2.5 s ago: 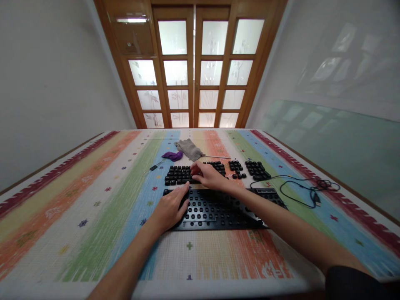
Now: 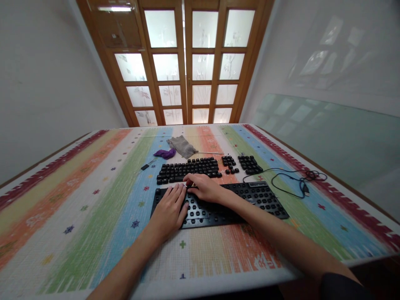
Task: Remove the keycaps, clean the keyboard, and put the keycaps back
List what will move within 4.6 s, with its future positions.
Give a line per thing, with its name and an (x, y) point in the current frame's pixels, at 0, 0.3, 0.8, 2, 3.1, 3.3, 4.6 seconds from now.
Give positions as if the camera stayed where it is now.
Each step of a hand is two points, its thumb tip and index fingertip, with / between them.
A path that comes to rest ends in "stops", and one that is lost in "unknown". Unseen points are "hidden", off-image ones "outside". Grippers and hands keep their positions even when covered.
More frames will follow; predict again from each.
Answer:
left hand: (188, 205)/(188, 189) (186, 203)/(188, 189) (186, 202)/(187, 188) (192, 207)/(193, 189) (191, 195)/(196, 186) stops
right hand: (190, 190)/(184, 185) (190, 188)/(185, 184) (191, 191)/(188, 189) (193, 189)/(187, 188) (193, 191)/(189, 186) (194, 181)/(192, 180) (188, 159)/(186, 158)

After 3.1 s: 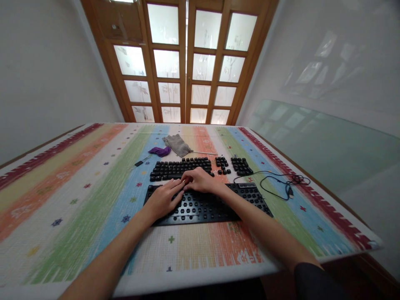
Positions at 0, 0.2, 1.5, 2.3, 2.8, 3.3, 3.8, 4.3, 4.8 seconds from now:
black keycap: hidden hidden (181, 156) (188, 185) (189, 184) (190, 185) (190, 185) hidden hidden
right hand: (185, 189)/(181, 184) (187, 179)/(185, 178) (182, 158)/(180, 157) (190, 187)/(187, 187) (191, 187)/(190, 183) (191, 186)/(192, 178) (191, 188)/(191, 182) (191, 187)/(186, 186) (190, 187)/(186, 188)

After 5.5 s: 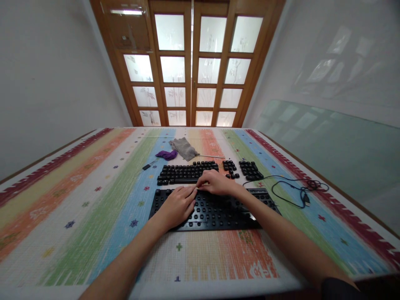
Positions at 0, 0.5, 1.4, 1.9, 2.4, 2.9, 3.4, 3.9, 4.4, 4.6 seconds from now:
black keycap: hidden (194, 162) (195, 164) (198, 187) (199, 190) hidden hidden hidden hidden hidden
left hand: (195, 201)/(200, 193) (195, 203)/(200, 195) (197, 206)/(201, 193) (196, 206)/(200, 199) (196, 206)/(202, 198) (197, 205)/(204, 199) (198, 207)/(201, 203) stops
right hand: (199, 187)/(197, 188) (196, 162)/(193, 162) (196, 164)/(192, 163) (201, 189)/(199, 186) (203, 191)/(198, 190) (203, 190)/(199, 193) (202, 187)/(196, 186) (192, 161)/(190, 162) stops

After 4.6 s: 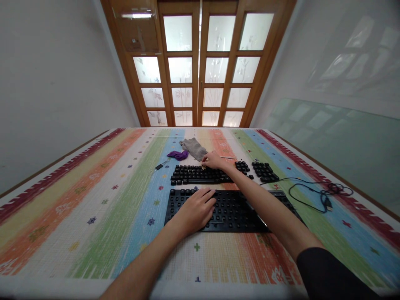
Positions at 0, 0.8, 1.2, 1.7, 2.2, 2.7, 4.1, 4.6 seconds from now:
right hand: (203, 163)/(202, 164) (204, 164)/(202, 163) (204, 165)/(201, 164) (206, 165)/(202, 165) (205, 164)/(201, 165) (205, 164)/(201, 166) (206, 166)/(201, 166) (214, 159)/(209, 159)

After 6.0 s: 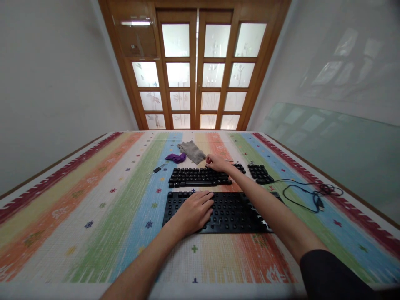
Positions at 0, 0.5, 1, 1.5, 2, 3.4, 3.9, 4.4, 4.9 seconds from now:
black keycap: (208, 164) (206, 163) (213, 173) (217, 192) (217, 192) hidden hidden hidden hidden
left hand: (212, 211)/(215, 205) (211, 211)/(216, 204) (213, 212)/(216, 202) (213, 212)/(216, 202) (213, 212)/(216, 202) (215, 211)/(221, 197) (217, 206)/(217, 201) (217, 205)/(220, 200) (218, 206)/(223, 195)
right hand: (208, 165)/(206, 163) (207, 164)/(205, 163) (214, 176)/(212, 175) (220, 194)/(218, 193) (219, 194)/(217, 193) (221, 195)/(216, 198) (224, 196)/(215, 197) (218, 195)/(210, 194) (219, 172)/(216, 173)

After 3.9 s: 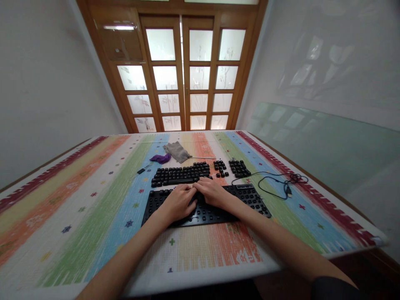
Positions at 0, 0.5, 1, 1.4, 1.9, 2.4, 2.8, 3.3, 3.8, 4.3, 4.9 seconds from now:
black keycap: hidden hidden hidden (195, 162) (194, 163) (192, 164) (202, 184) (202, 187) hidden hidden hidden
left hand: (195, 201)/(196, 197) (196, 200)/(199, 195) (196, 200)/(201, 190) (196, 201)/(201, 193) (196, 201)/(201, 194) (196, 201)/(201, 194) (196, 201)/(201, 193) (196, 201)/(202, 194) (199, 203)/(208, 195) (198, 202)/(204, 202) (204, 201)/(207, 201)
right hand: (203, 191)/(195, 193) (198, 191)/(191, 191) (200, 170)/(197, 171) (195, 163)/(194, 164) (194, 163)/(193, 163) (194, 165)/(192, 164) (204, 184)/(202, 184) (205, 186)/(202, 186) (207, 187)/(201, 191) stops

